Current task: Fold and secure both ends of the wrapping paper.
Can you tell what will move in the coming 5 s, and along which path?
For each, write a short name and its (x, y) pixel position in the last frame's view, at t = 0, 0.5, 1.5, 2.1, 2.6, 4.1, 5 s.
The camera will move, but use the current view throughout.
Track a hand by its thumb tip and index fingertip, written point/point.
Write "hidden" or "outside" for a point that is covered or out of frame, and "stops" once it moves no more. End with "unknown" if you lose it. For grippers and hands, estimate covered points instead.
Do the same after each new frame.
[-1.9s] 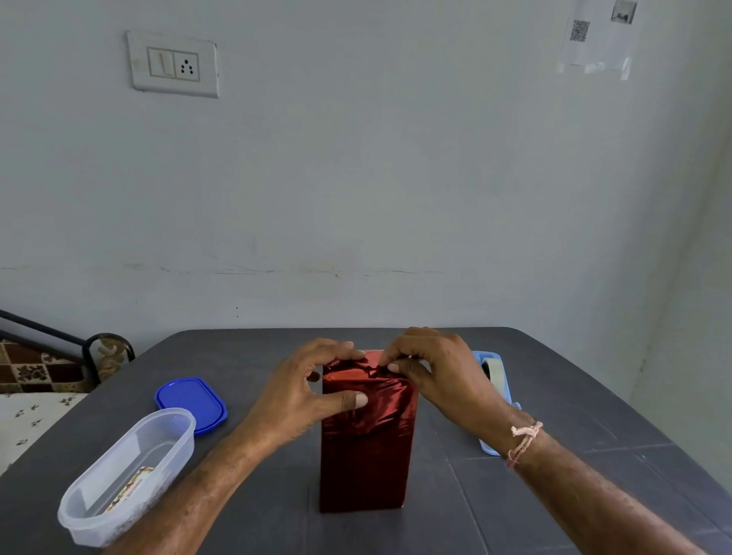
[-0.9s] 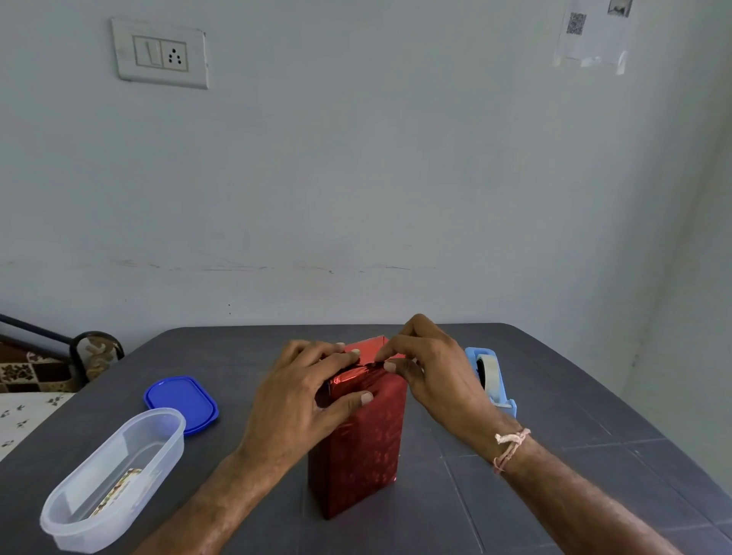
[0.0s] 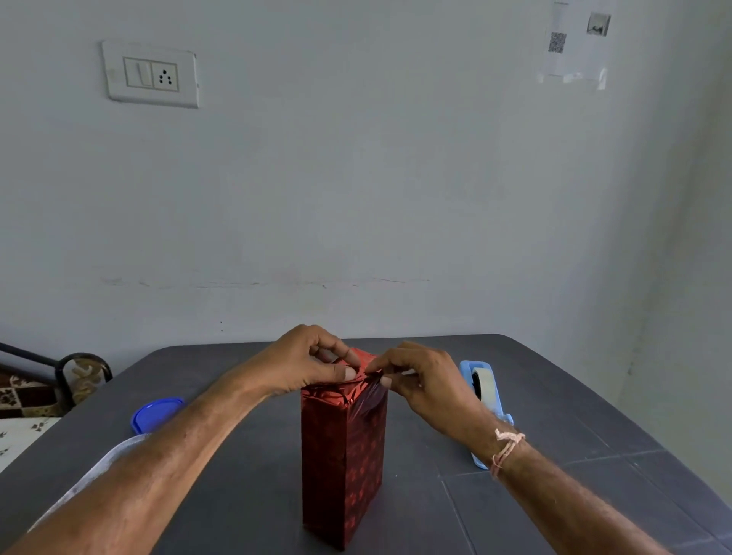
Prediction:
left hand: (357, 373)/(360, 363) (362, 382)/(363, 363) (358, 377)/(363, 363) (360, 381)/(365, 365) (362, 390)/(368, 364) stops
right hand: (384, 379)/(369, 367) (386, 377)/(369, 365) (494, 411)/(497, 413) (495, 415)/(500, 420) (495, 421)/(499, 426) (498, 422)/(501, 434) (496, 433)/(496, 444)

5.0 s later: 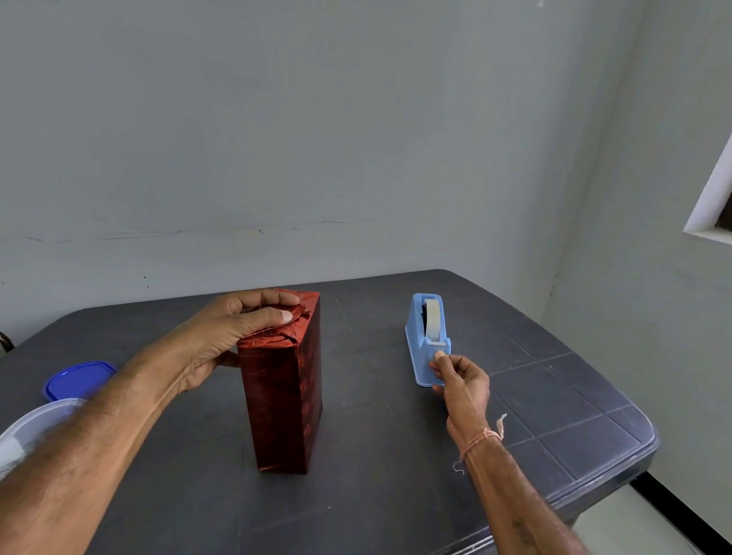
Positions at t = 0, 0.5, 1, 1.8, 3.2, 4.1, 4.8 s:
box wrapped in shiny red paper: (282, 383) (282, 386) (279, 392) (277, 397) (276, 389) stops
small strip of clear tape: (439, 351) (425, 333) (296, 291) (295, 309) (295, 312) (306, 311) hidden
right hand: (435, 355)/(435, 365) (420, 331)/(415, 349) (289, 277)/(311, 298) (287, 297)/(307, 311) (292, 318)/(319, 319) (305, 305)/(317, 336) (295, 301)/(307, 331)

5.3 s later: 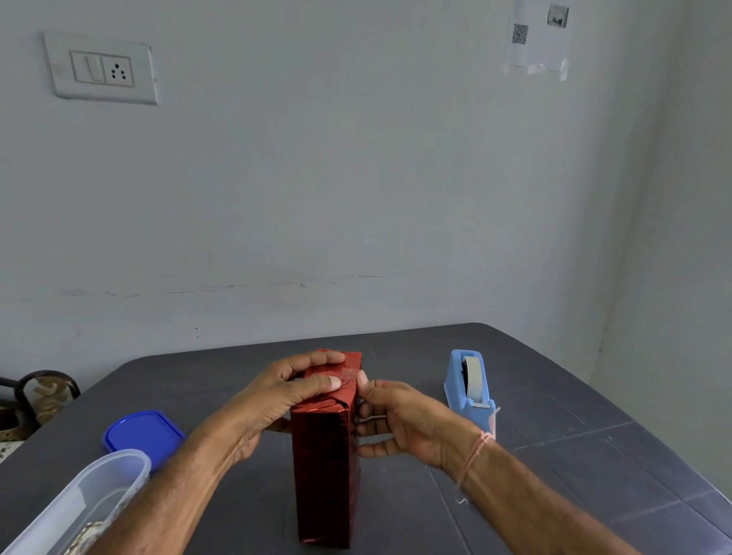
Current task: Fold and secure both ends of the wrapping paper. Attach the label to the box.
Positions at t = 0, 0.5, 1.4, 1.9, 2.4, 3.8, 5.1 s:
box wrapped in shiny red paper: (326, 451) (329, 449) (356, 436) (358, 478) (360, 479) (362, 467) (362, 467)
white gift label with floral border: (84, 540) (84, 540) (84, 540) (84, 540) (84, 540) (93, 513) (239, 503)
clear oval plastic container: (78, 507) (78, 507) (78, 507) (78, 507) (78, 507) outside (78, 544)
left hand: (340, 377)/(344, 353) (341, 370)/(342, 353) (339, 408)/(332, 393) (337, 474)/(331, 447) (336, 473)/(328, 458) outside (208, 473)/(220, 478)
right hand: (351, 380)/(349, 403) (354, 395)/(353, 397) (385, 405)/(392, 378) (384, 449)/(381, 429) (381, 446)/(384, 428) (99, 494)/(92, 493) (223, 470)/(222, 469)

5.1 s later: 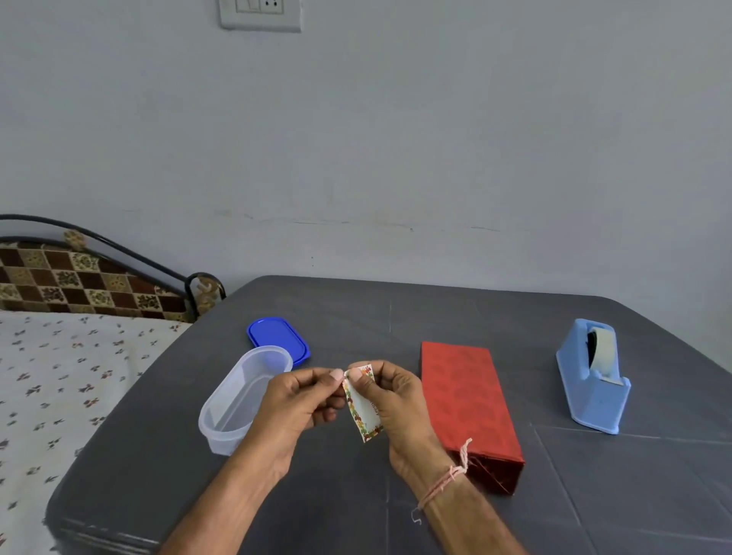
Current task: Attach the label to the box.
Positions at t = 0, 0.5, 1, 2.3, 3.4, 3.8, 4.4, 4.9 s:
white gift label with floral border: (363, 404) (363, 412) (363, 420) (365, 428) (364, 435) stops
left hand: (340, 374)/(348, 380) (341, 383)/(348, 387) (338, 400)/(342, 398) (333, 407)/(341, 412) (336, 415)/(342, 423) (335, 412)/(345, 414) (341, 417)/(344, 426) (339, 416)/(348, 426)
right hand: (350, 374)/(349, 374) (351, 382)/(349, 383) (349, 389)/(347, 391) (351, 392)/(349, 397) (349, 402)/(348, 405) stops

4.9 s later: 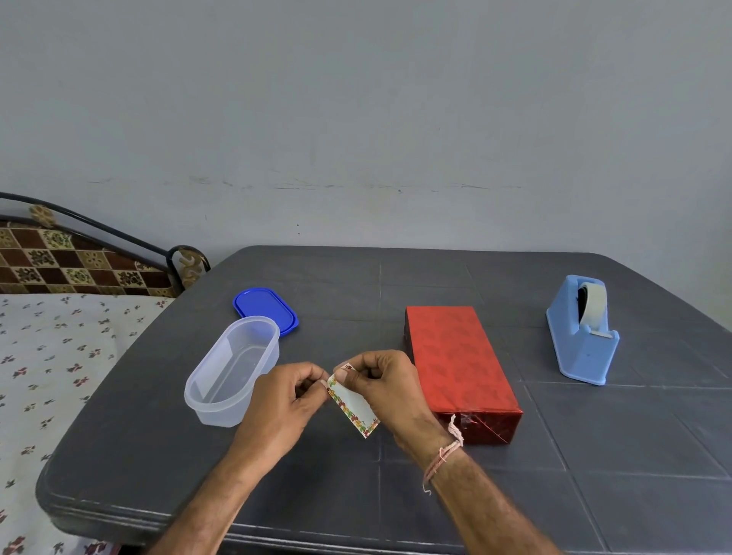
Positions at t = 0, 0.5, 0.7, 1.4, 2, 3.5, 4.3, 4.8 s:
white gift label with floral border: (353, 403) (353, 399) (352, 401) (359, 398) (359, 409) (354, 354) (417, 332) (430, 321)
pale yellow backing paper: hidden hidden hidden hidden hidden (317, 370) (349, 397) (349, 397)
left hand: (328, 382)/(337, 391) (318, 387)/(333, 391) (316, 389)/(327, 396) (329, 379)/(333, 388) (327, 391)/(335, 400) (309, 378)/(318, 383) (375, 314)/(376, 307) (438, 288)/(441, 290)
right hand: (338, 372)/(336, 374) (337, 373)/(330, 365) (337, 374)/(326, 366) (347, 368)/(332, 366) (341, 381)/(329, 377) (380, 330)/(378, 333) (441, 307)/(439, 302) (446, 286)/(455, 262)

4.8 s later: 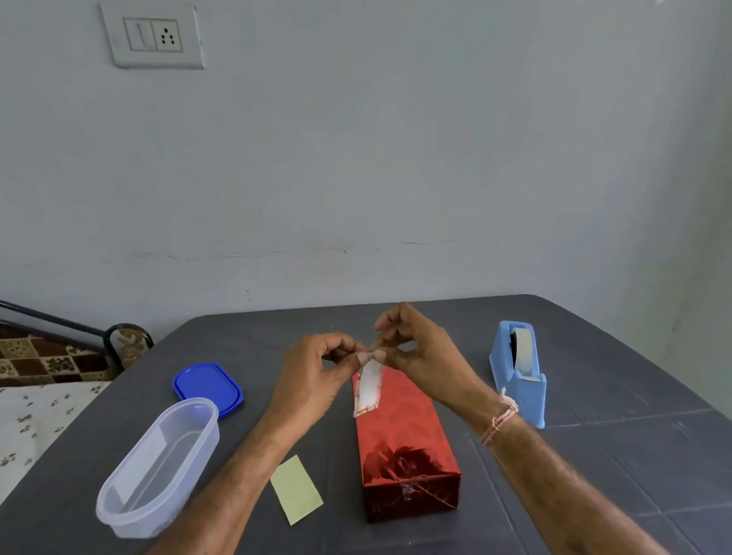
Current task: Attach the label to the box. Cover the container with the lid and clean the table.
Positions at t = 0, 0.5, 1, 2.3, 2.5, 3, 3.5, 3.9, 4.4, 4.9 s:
white gift label with floral border: (367, 386) (390, 348) (387, 367) (387, 383) (388, 384) (390, 383) (397, 381) stops
clear oval plastic container: (159, 467) (159, 467) (159, 467) (159, 467) (159, 467) (159, 467) (159, 467) (153, 468) (136, 446) (186, 430)
left hand: (367, 355)/(369, 356) (365, 354)/(363, 351) (368, 366)/(365, 374) (367, 384)/(364, 390) (371, 382)/(367, 372) (367, 395)/(368, 382) (241, 370)/(225, 360) (144, 452)/(133, 473) (120, 441)/(127, 457) (174, 413)/(198, 407)
right hand: (374, 352)/(380, 328) (407, 360)/(405, 362) (409, 360)/(425, 356) (411, 375)/(409, 372) (410, 376)/(405, 370) (410, 384)/(406, 372) (291, 364)/(306, 350) (204, 377)/(243, 370) (212, 395)/(236, 379) (219, 395)/(211, 390)

